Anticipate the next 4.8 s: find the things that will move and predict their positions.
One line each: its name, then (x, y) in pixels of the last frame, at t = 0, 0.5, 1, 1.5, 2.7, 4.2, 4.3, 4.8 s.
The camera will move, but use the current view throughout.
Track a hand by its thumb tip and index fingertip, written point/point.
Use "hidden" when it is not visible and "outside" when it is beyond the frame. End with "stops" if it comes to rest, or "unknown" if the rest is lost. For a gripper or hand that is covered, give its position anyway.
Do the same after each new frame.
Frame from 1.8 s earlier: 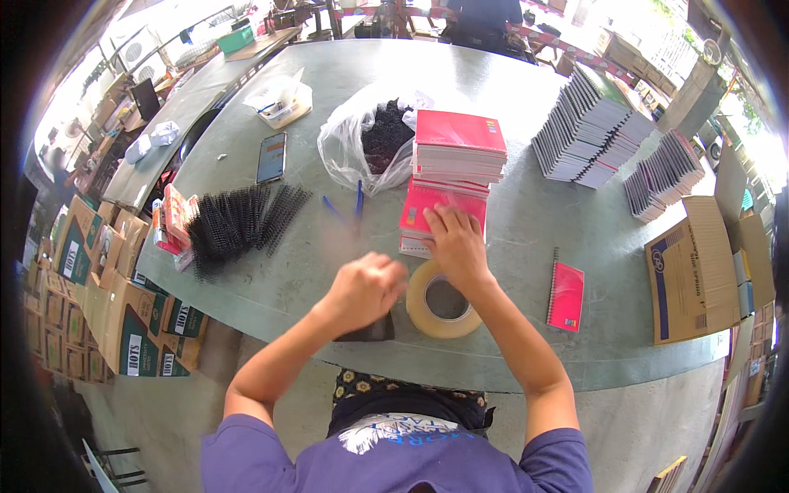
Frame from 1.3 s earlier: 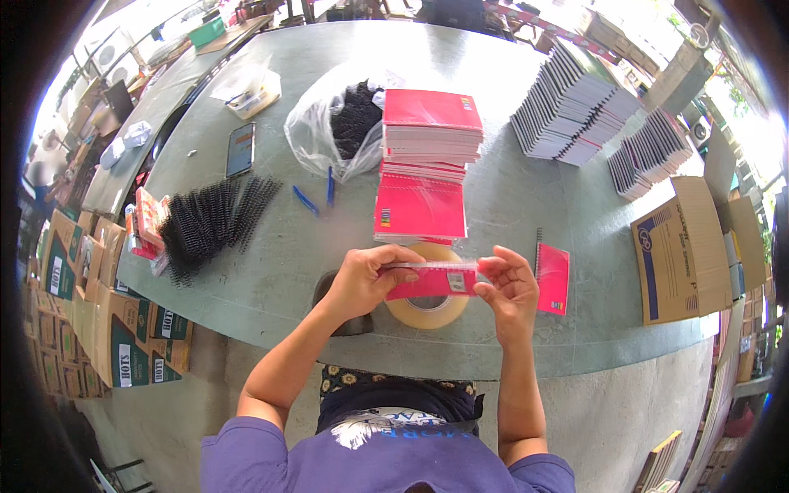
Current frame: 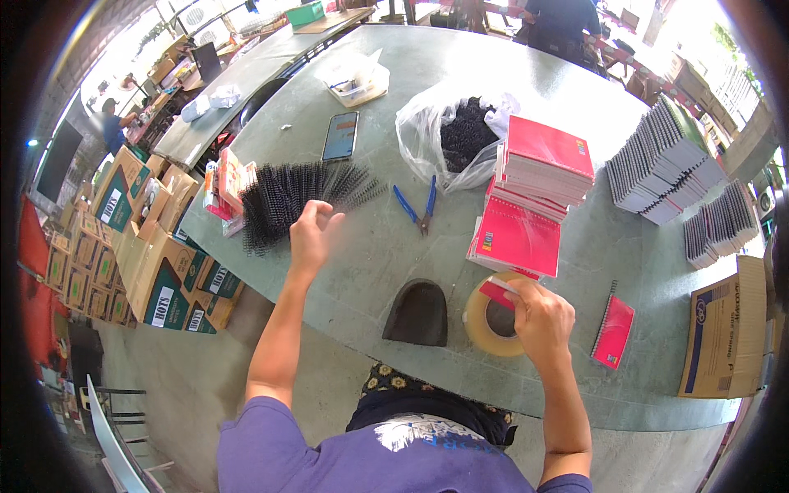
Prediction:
small red notebook: (503, 293) (491, 287) (490, 283) (492, 286) (487, 286) (504, 286) (509, 289) (503, 285)
black rounded rubber pad: (417, 313) (417, 313) (417, 313) (417, 313) (417, 313) (448, 355) (457, 294) (480, 258)
black spiral binding coil: hidden (419, 237) (452, 273) (374, 268) (462, 278) (442, 260) (450, 263) (493, 273)
left hand: (341, 213)/(331, 210) (421, 247)/(421, 238) (451, 285)/(460, 269) (373, 238)/(357, 225) (464, 266)/(459, 282) (443, 345)/(452, 312) (455, 282)/(464, 254) (473, 237)/(480, 218)
right hand: (513, 296)/(515, 288) (500, 287)/(499, 277) (497, 282)/(499, 272) (497, 281)/(500, 274) (497, 285)/(491, 273) (517, 303)/(521, 285) (522, 304)/(525, 285) (514, 296)/(515, 280)

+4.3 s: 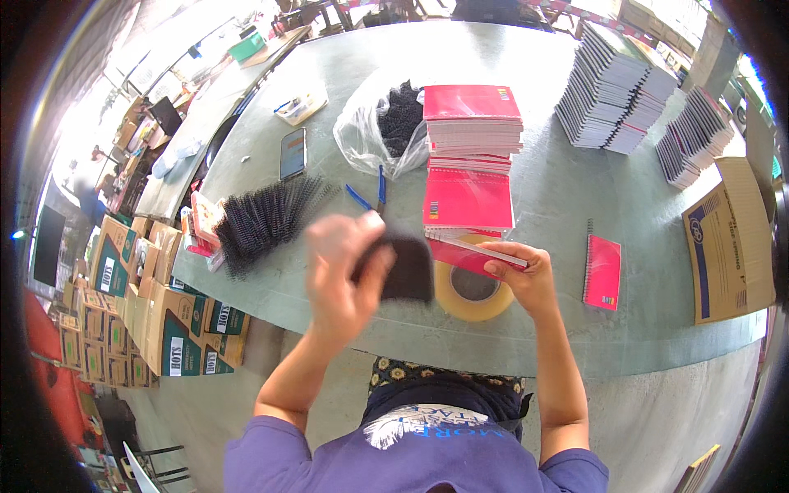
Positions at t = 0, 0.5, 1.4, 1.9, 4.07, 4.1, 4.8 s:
small red notebook: (475, 256) (479, 254) (479, 263) (457, 263) (534, 273) stops
black rounded rubber pad: (401, 269) (418, 228) (413, 352) (375, 309) stops
black spiral binding coil: (402, 243) (448, 242) (449, 255) (476, 248) (529, 273) (528, 274) (533, 269)
left hand: (398, 258)/(394, 228) (400, 211)/(396, 190) (429, 329)/(437, 311) (458, 299)/(458, 275) (521, 282)/(528, 262) (521, 283)/(529, 263) (520, 275)/(524, 256)
right hand: (484, 265)/(482, 246) (474, 260)/(471, 244) (474, 276)/(472, 260) (505, 267)/(502, 251) (525, 280)/(521, 269) (525, 279)/(522, 268) (532, 279)/(532, 269)

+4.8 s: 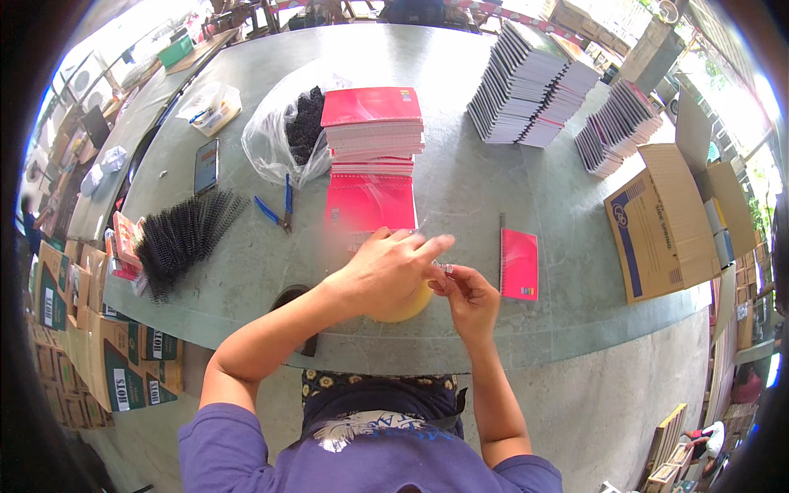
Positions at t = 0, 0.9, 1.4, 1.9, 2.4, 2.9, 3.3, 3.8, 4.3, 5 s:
small red notebook: (439, 269) (470, 246) (522, 265) stops
small red notebook: (370, 203) (370, 203) (370, 203) (369, 206) (424, 254) (359, 261) (353, 260) stops
black spiral binding coil: (443, 267) (484, 258) (499, 254) stops
black spiral binding coil: hidden hidden hidden hidden hidden hidden hidden (309, 265) (311, 270) (265, 270)
left hand: (430, 274)/(433, 256) (429, 293)/(431, 269) (462, 327)/(478, 303) (341, 238)/(345, 220) (248, 234)/(250, 232) (222, 231)/(214, 225) (312, 280)/(322, 237) (305, 267)/(316, 263) (297, 268)/(310, 270) (260, 224)/(257, 227)
right hand: (445, 278)/(445, 267) (495, 267)/(498, 248) (527, 270)/(542, 255) (498, 249)/(509, 231) (411, 252)/(416, 235) (364, 253)/(368, 244) (363, 260)/(362, 249) (372, 266)/(356, 254) (368, 269)/(349, 256) (357, 262)/(351, 248)

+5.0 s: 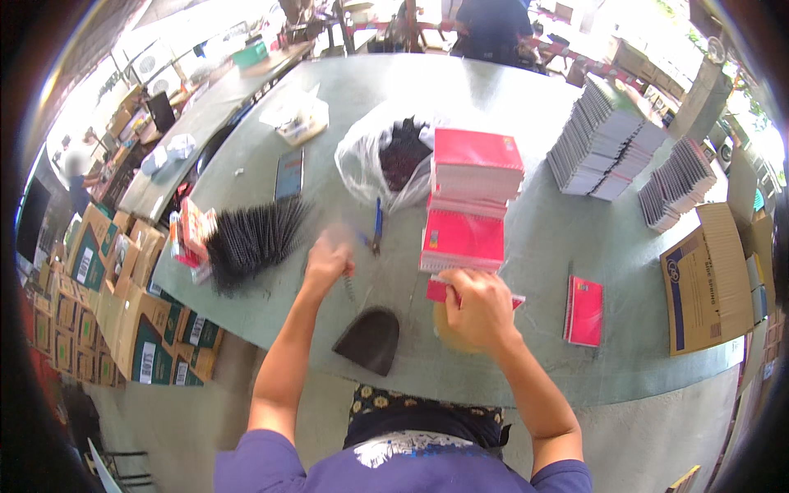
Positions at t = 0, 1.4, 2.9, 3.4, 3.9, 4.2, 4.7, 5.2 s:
small red notebook: (446, 292) (475, 294) (480, 300) (488, 290) (484, 298) (490, 300) (506, 307) (497, 304)
black rounded rubber pad: (369, 340) (369, 340) (380, 341) (442, 291) (447, 275) (467, 283) (487, 323) (398, 340)
black spiral binding coil: (348, 283) (424, 286) (413, 276) (440, 282) (464, 287) (474, 290) (480, 294) (488, 298)
left hand: (351, 240)/(346, 241) (426, 292)/(425, 271) (389, 324)/(379, 305) (426, 265)/(435, 251) (429, 253)/(435, 236) (456, 264)/(465, 251) (490, 302)/(504, 287) (456, 308)/(460, 290)
right hand: (452, 292)/(448, 279) (455, 298)/(446, 285) (494, 311)/(497, 293) (490, 294)/(493, 284) (484, 301)/(485, 291) (484, 305)/(483, 293) (484, 312)/(482, 295) (501, 308)/(498, 290)

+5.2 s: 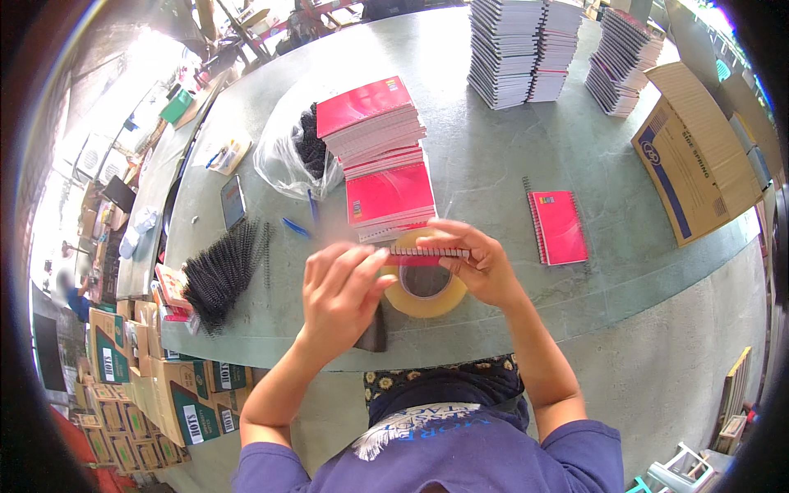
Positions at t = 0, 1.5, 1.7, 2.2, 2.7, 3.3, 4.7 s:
small red notebook: (425, 256) (581, 190) (555, 222) (549, 225) stops
small red notebook: (390, 194) (390, 194) (390, 194) (390, 194) (390, 194) (375, 204) (398, 261)
black spiral binding coil: (422, 251) (562, 190) (530, 220) stops
black spiral binding coil: (266, 255) (266, 255) (266, 255) (266, 255) hidden hidden (309, 293)
left hand: (387, 276)/(380, 256) (424, 250)/(425, 221) (515, 419)/(551, 411) outside (272, 278)/(259, 279) (271, 251)/(276, 241) (320, 286)/(322, 268)
right hand: (438, 257)/(427, 240) (570, 239)/(574, 218) (546, 264)/(547, 244) (557, 241)/(557, 228) outside (400, 219)/(383, 203) (396, 257)/(403, 249)

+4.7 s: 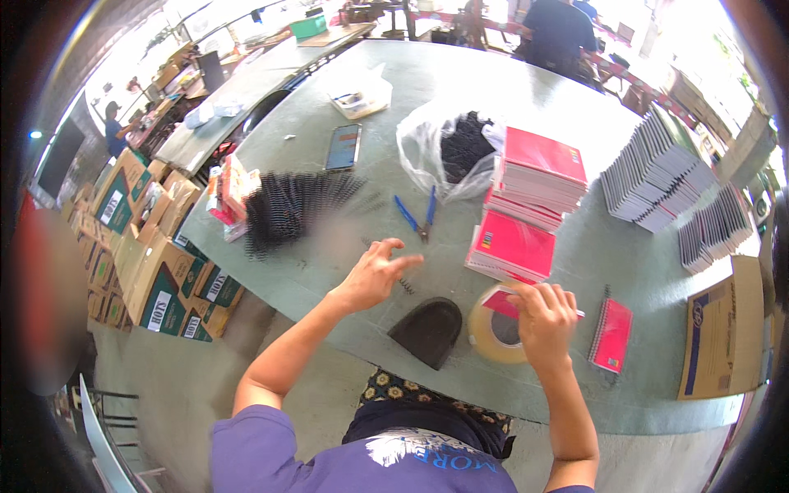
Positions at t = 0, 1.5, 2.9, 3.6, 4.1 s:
small red notebook: (508, 302) (499, 295) hidden (491, 302) (493, 298)
black spiral binding coil: (399, 279) (480, 285) hidden (488, 294) (473, 274)
left hand: (404, 276)/(418, 262) (472, 281)/(465, 289) (447, 259)/(430, 271) (456, 296)/(466, 283) (466, 308)/(460, 294)
right hand: (510, 299)/(520, 295) (507, 300)/(497, 286) (460, 296)/(467, 297) (493, 306)/(494, 301) (510, 301)/(518, 294)

